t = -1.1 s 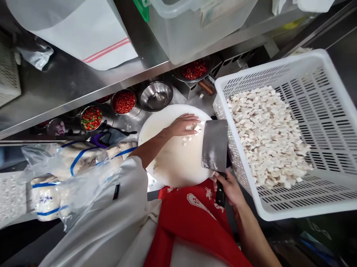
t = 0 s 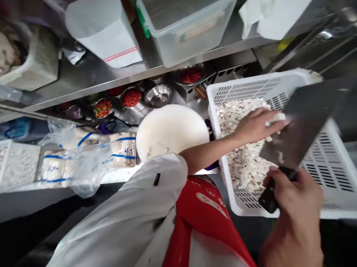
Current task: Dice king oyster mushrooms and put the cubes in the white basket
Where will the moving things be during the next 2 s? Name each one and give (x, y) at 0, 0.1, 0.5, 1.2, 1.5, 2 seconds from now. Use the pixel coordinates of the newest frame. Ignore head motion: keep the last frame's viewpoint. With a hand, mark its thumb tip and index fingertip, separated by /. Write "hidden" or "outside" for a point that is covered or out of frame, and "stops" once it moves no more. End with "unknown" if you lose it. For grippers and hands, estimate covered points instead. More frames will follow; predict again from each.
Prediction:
steel cleaver with black handle: (301, 130) (302, 146) (195, 155) (210, 128) (335, 132) (276, 152)
handful of mushroom cubes: (276, 120) (251, 127) hidden hidden hidden hidden
few small mushroom scraps: (151, 151) (151, 151) (148, 150) (206, 135) (241, 132) hidden
left hand: (282, 123)/(272, 121) (261, 135)/(258, 129) (152, 147)/(149, 144) (209, 127)/(212, 124) (245, 139)/(251, 133) (246, 105)/(243, 99)
right hand: (267, 168)/(271, 174) (276, 171)/(279, 175) (202, 178)/(207, 183) (202, 159)/(203, 164) (268, 167)/(266, 171) (251, 173)/(248, 178)

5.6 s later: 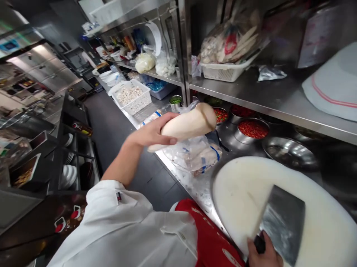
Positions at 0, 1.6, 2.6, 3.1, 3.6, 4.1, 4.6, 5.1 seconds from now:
steel cleaver with black handle: (282, 224) (282, 222) hidden hidden (289, 230) (294, 232) (338, 262) (321, 240)
thick king oyster mushroom: (185, 125) (255, 179) (255, 179) (255, 179) (255, 179) (255, 179) (251, 179) (246, 187)
slender king oyster mushroom: hidden hidden (154, 170) (217, 223) (263, 176) (290, 150) (285, 146) (285, 146)
open clear mushroom bag with blue stripes: (192, 154) hidden (186, 148) stops

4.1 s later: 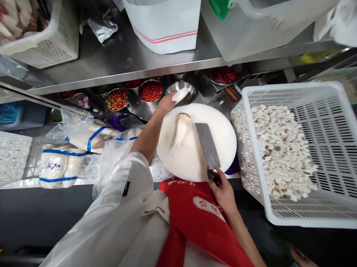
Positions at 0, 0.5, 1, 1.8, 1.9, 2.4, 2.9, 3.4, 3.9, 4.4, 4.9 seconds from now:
steel cleaver with black handle: (208, 148) (224, 147) (216, 141) (203, 145) (203, 144) (197, 149) (198, 146) (199, 154) (191, 151) (193, 150) (196, 153)
thick king oyster mushroom: (181, 130) (179, 133) (181, 140) (178, 152) (184, 150) (185, 151) (186, 148) (185, 151) (184, 150) (187, 150) (187, 152)
left hand: (175, 102)/(177, 92) (186, 108)/(182, 104) (185, 138)/(183, 141) (182, 145)/(165, 136) (185, 143)/(172, 135) (182, 146)/(178, 140) (189, 158)/(186, 149) (190, 156)/(184, 148) (188, 155)/(181, 147) (189, 155)/(182, 146) (187, 148)/(184, 145)
right hand: (210, 179)/(213, 168) (230, 176)/(229, 164) (227, 171)/(224, 158) (219, 172)/(211, 157) (219, 172)/(211, 157) (216, 177)/(209, 162) (221, 170)/(212, 165) (222, 181)/(212, 171) (215, 181)/(207, 170) (218, 180)/(209, 171) (222, 182)/(213, 175)

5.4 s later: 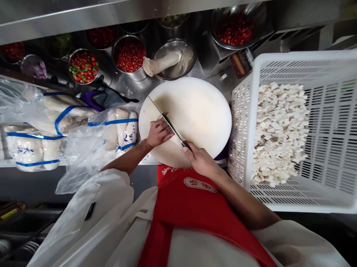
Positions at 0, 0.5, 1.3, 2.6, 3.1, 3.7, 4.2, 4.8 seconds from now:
steel cleaver with black handle: (167, 121) (177, 133) (179, 140) (168, 126) (184, 143) (186, 138) (177, 139) (176, 143)
left hand: (172, 135)/(171, 131) (172, 135)/(171, 130) (170, 137)/(164, 129) (170, 136)/(165, 129) (171, 137)/(166, 129) (170, 136)/(167, 127) (168, 136)/(164, 130) (168, 137)/(164, 129)
right hand: (184, 147)/(181, 143) (195, 164)/(192, 156) (197, 172)/(191, 160) (183, 151)/(180, 144) (201, 175)/(196, 164) (204, 170)/(199, 160) (198, 174)/(192, 162) (198, 176)/(192, 164)

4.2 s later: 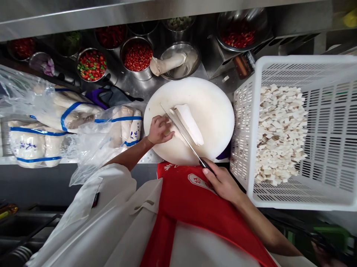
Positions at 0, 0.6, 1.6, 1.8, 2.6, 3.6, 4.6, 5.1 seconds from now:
steel cleaver with black handle: (183, 136) (182, 139) (171, 124) (170, 122) (192, 139) (197, 150) (190, 146) (184, 142)
thick king oyster mushroom: (175, 131) (175, 131) (174, 133) (174, 132) (179, 131) (169, 138) (172, 138) (174, 139)
left hand: (173, 133)/(169, 127) (173, 134)/(169, 127) (172, 136)/(169, 129) (173, 139)/(169, 129) (171, 132)/(174, 123) (174, 139)/(169, 143) (179, 147)/(169, 135) (174, 144)/(167, 133)
right hand: (204, 169)/(197, 158) (204, 171)/(197, 160) (186, 151)/(184, 150) (183, 147)/(182, 148) (209, 177)/(204, 174) (213, 181)/(206, 175) (203, 184)/(198, 171) (204, 179)/(196, 165)

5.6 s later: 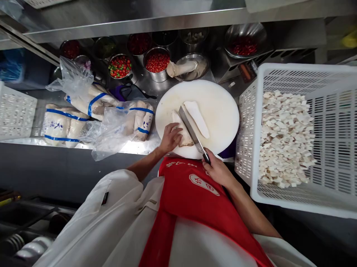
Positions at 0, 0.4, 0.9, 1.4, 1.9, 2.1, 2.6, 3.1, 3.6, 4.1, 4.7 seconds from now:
steel cleaver with black handle: (191, 131) (193, 135) (189, 136) (189, 138) (188, 135) (186, 136) (184, 128) (180, 123) (180, 127) (221, 122) (175, 145)
thick king oyster mushroom: (182, 130) (179, 126) (175, 124) (174, 123) (172, 124) (173, 123) (173, 122) (177, 121) (182, 124) (187, 131) (187, 131)
long flat mushroom slice: (197, 119) (197, 119) (197, 119) (197, 119) (197, 119) (197, 119) (197, 119) (197, 119) (197, 119) (198, 117) (169, 67)
left hand: (183, 136)/(183, 130) (184, 140)/(183, 140) (183, 140)/(184, 139) (182, 141)/(183, 138) (180, 141)/(180, 137) (180, 140)/(180, 137) (180, 140)/(181, 138) (178, 140)/(179, 137) (177, 141)/(180, 135) (185, 120)/(193, 121) (175, 71)/(175, 68)
right hand: (204, 161)/(201, 148) (201, 169)/(199, 162) (193, 161)/(194, 156) (191, 166)/(192, 162) (192, 167)/(193, 161) (191, 167)/(190, 161) (187, 155)/(188, 151) (184, 150)/(186, 144) (182, 152)/(179, 141) (206, 168)/(204, 154) (191, 179)/(180, 165)

